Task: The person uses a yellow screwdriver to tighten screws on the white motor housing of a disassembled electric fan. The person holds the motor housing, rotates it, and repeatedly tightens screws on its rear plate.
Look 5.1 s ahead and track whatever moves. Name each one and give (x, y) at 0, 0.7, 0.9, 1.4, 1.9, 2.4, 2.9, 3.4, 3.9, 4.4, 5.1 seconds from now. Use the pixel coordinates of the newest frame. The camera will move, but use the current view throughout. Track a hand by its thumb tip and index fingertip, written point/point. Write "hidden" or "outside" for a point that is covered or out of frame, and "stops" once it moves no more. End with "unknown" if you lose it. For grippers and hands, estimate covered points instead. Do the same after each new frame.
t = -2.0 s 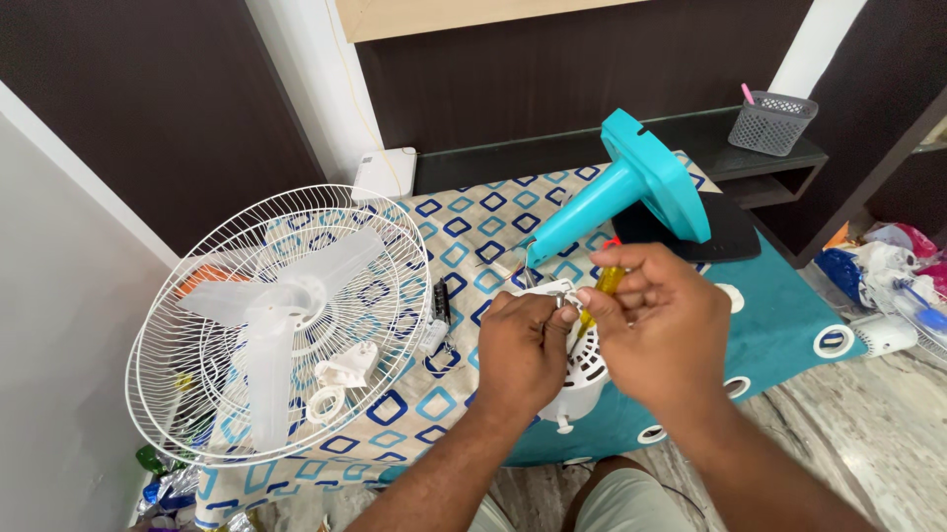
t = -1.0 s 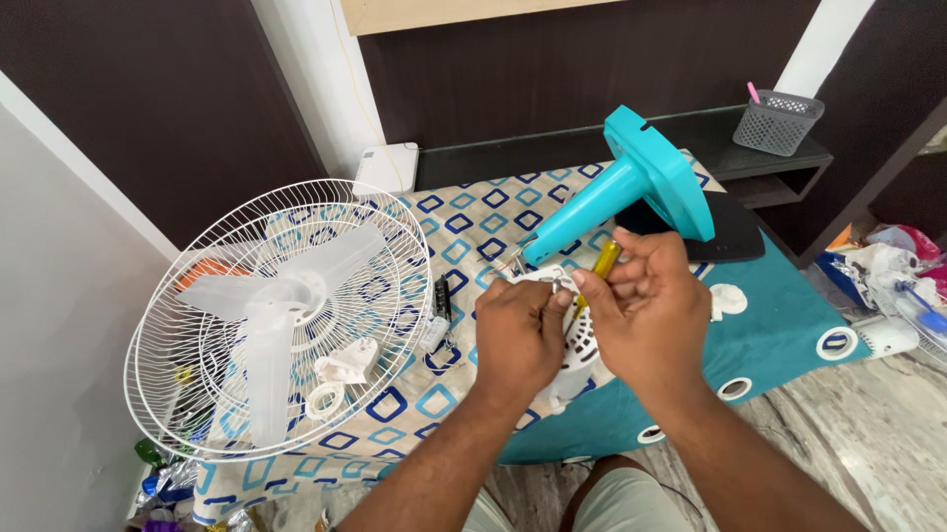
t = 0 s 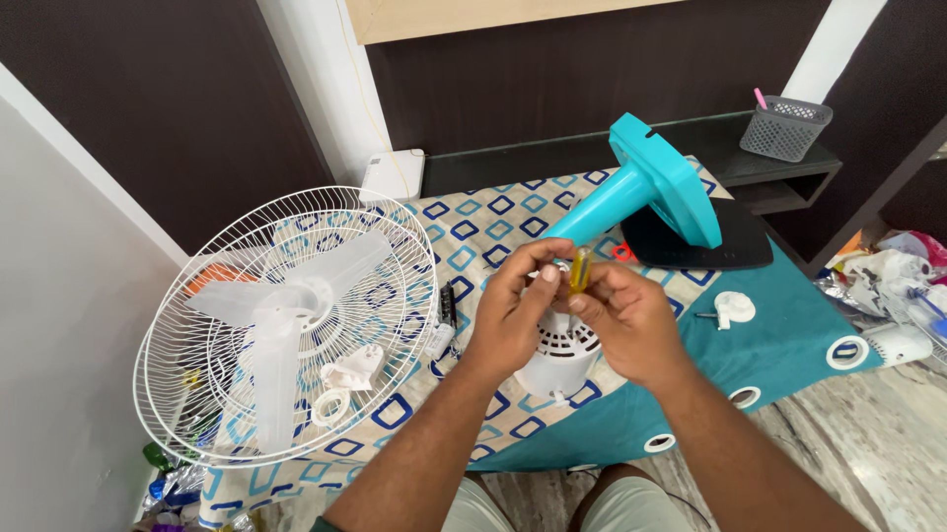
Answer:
yellow screwdriver: (577, 284) (588, 268) (590, 271) (607, 254) (587, 258) (568, 253) (588, 256) (677, 250) (665, 286) (659, 279) (659, 279)
white fan motor housing: (558, 343) (558, 343) (558, 343) (558, 343) (558, 343) (558, 343) (558, 343) (558, 328) (555, 316) (557, 303) (557, 302)
left hand: (555, 272)/(569, 250) (580, 275)/(589, 283) (569, 283)/(585, 291) (597, 290)/(601, 265) (594, 292)/(599, 277) (575, 286)/(593, 298) (574, 287)/(604, 291) (567, 291)/(576, 274) (558, 276)/(558, 284) (565, 270)/(553, 272) (560, 278)/(551, 276)
right hand: (571, 300)/(565, 281) (574, 309)/(562, 288) (573, 314)/(557, 306) (572, 306)/(571, 300) (562, 324)/(560, 279) (579, 312)/(560, 314) (572, 319)/(568, 300) (668, 267)/(667, 266) (661, 321)/(664, 314) (631, 320)/(635, 306) (628, 317)/(630, 314)

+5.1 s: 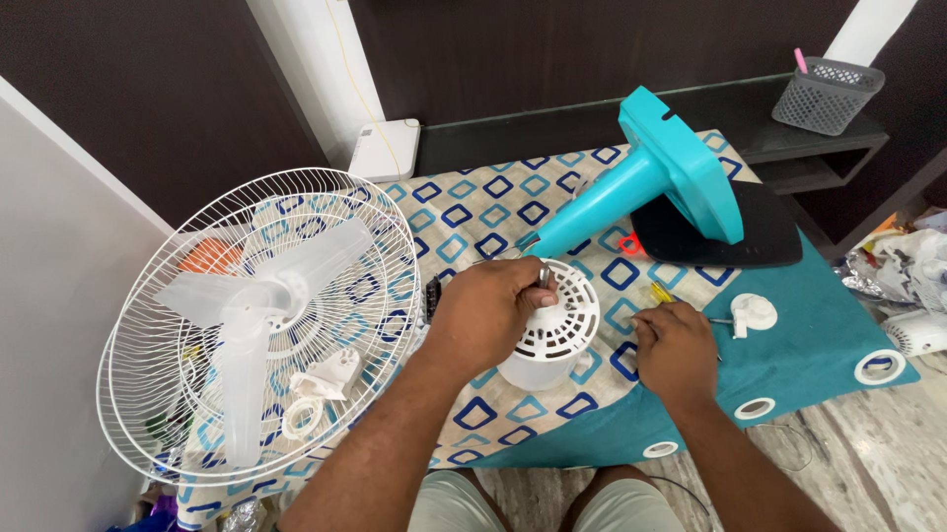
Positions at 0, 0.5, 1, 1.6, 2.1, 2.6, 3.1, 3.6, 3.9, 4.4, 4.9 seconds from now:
small metal screw: (635, 321) (636, 323) (639, 301) (550, 334) (547, 340) (549, 328) (547, 331) (571, 315) (571, 321) (556, 342) (557, 341)
right hand: (636, 323)/(639, 320) (637, 324)/(640, 319) (638, 305)/(646, 294) (561, 341)/(557, 327) (556, 345)/(552, 337) (559, 335)/(552, 323) (554, 340)/(553, 328) (575, 321)/(579, 311) (584, 327)/(577, 315) (561, 350)/(565, 335) (563, 350)/(567, 342)

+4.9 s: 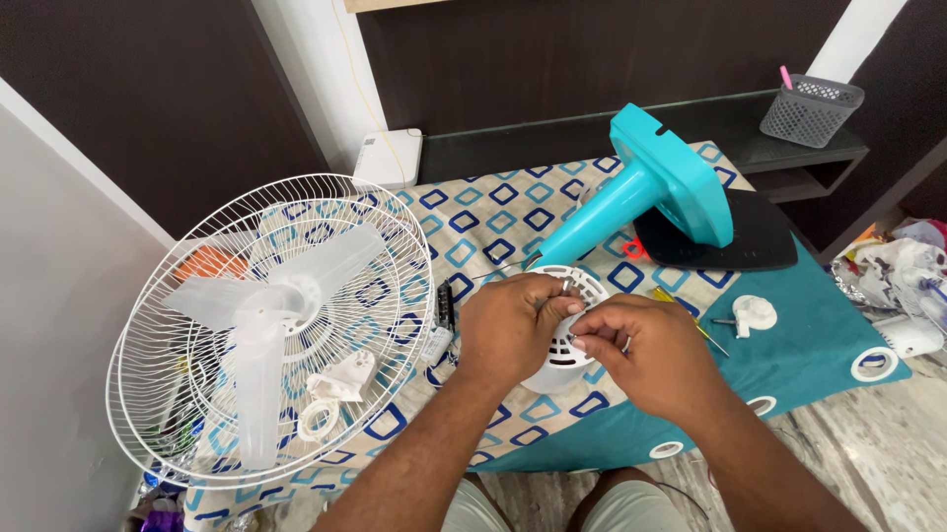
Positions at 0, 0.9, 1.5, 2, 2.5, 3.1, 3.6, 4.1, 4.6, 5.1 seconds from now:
left hand: (579, 299)/(567, 295) (579, 297)/(567, 294) (578, 295)/(568, 293) (580, 294)/(568, 293) (578, 291)/(566, 291) (577, 290)/(565, 291) (576, 292)/(564, 293) (573, 292)/(562, 292) (561, 296)/(571, 288) (556, 292)/(559, 298)
right hand: (576, 345)/(579, 337) (574, 338)/(579, 333) (570, 336)/(573, 329) (573, 330)/(581, 326) (579, 335)/(571, 325) (566, 386)/(570, 323) (560, 374)/(566, 329) (561, 373)/(566, 331) (557, 379)/(570, 330) (548, 384)/(561, 326)

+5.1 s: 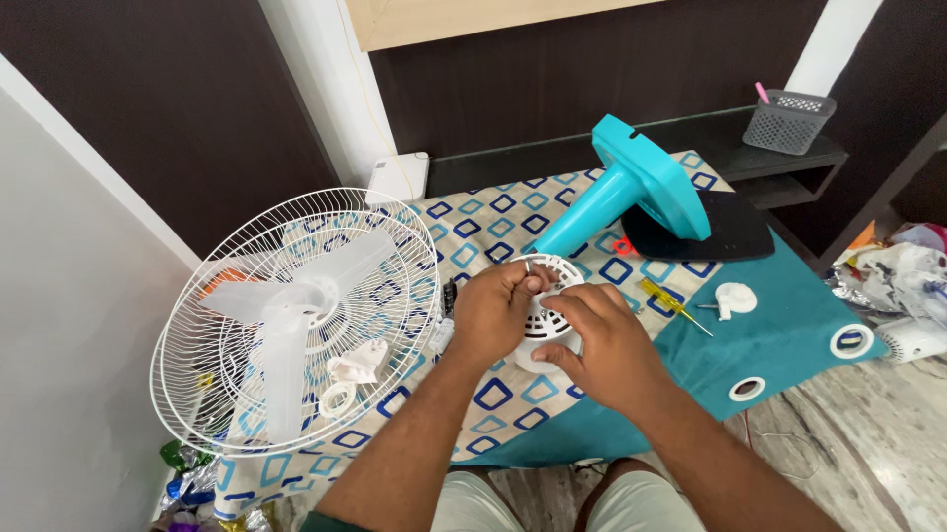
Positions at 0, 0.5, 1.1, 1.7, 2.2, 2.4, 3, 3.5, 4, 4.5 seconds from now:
left hand: (541, 275)/(544, 282) (543, 279)/(546, 286) (546, 279)/(543, 291) (549, 280)/(552, 289) (551, 285)/(551, 290) (552, 283)/(551, 291) (556, 287)/(555, 296) stops
right hand: (536, 356)/(546, 304) (550, 317)/(546, 306) (554, 318)/(552, 308) (548, 320)/(555, 315) (550, 330)/(557, 313) (548, 327)/(552, 320) (562, 332)/(564, 320) (562, 338)/(564, 328) stops

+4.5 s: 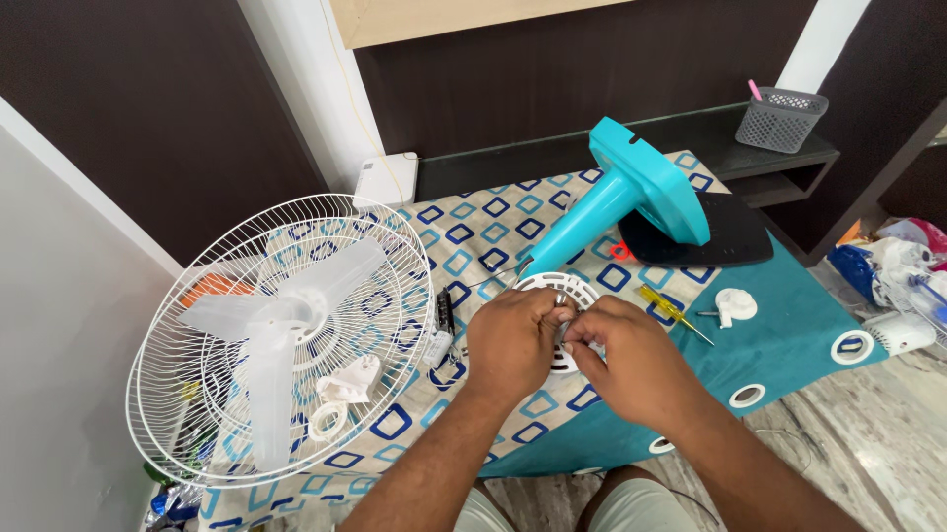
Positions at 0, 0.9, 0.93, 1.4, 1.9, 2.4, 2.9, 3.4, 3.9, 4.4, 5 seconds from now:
left hand: (570, 307)/(566, 314) (569, 304)/(564, 316) (569, 304)/(565, 315) (568, 300)/(564, 309) (570, 297)/(563, 308) (567, 299)/(560, 308) (563, 297)/(560, 307) (560, 291)/(559, 298) (576, 279)/(566, 290) (577, 277)/(574, 297) (571, 277)/(566, 293)
right hand: (572, 350)/(574, 342) (569, 341)/(573, 338) (568, 341)/(572, 337) (567, 348)/(564, 338) (564, 364)/(562, 336) (545, 383)/(560, 338) (542, 386)/(556, 337) (552, 372)/(573, 321) (576, 335)/(576, 324) stops

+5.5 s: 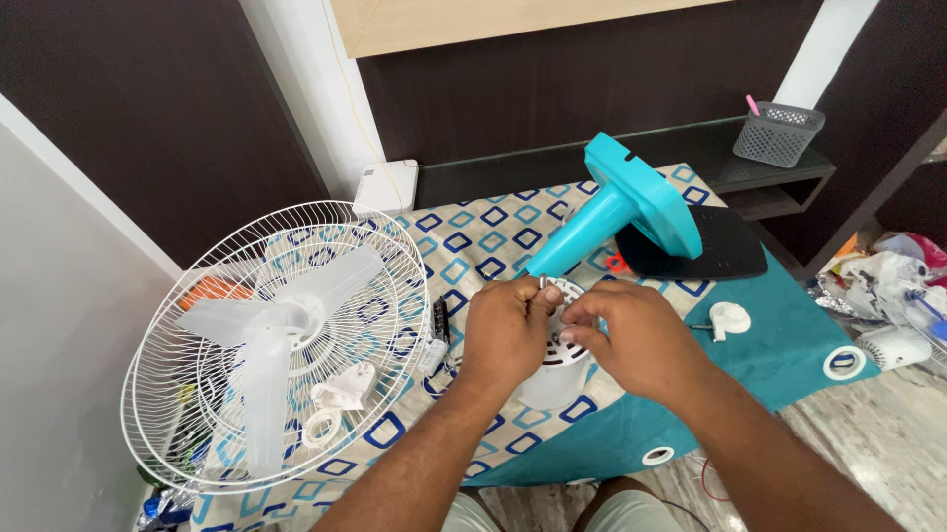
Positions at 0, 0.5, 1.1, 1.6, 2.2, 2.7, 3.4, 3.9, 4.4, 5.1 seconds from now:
yellow screwdriver: (659, 324) (659, 324) (659, 324) (659, 324) (659, 324) (659, 324) (656, 311) (680, 311) (581, 337) (530, 374)
left hand: (557, 289)/(554, 303) (558, 287)/(552, 311) (559, 288)/(552, 317) (554, 290)/(550, 309) (559, 294)/(550, 322) (555, 298)/(548, 313) (558, 297)/(548, 314) (555, 291)/(551, 299) (557, 298)/(550, 314) (552, 298)/(544, 315)
right hand: (566, 339)/(577, 331) (562, 340)/(559, 336) (557, 342)/(562, 336) (563, 344)/(558, 338) (559, 353)/(560, 348) (676, 320)/(682, 303) (661, 339)/(654, 326) (664, 311)/(691, 261) (576, 305)/(612, 232) (560, 304)/(599, 236)

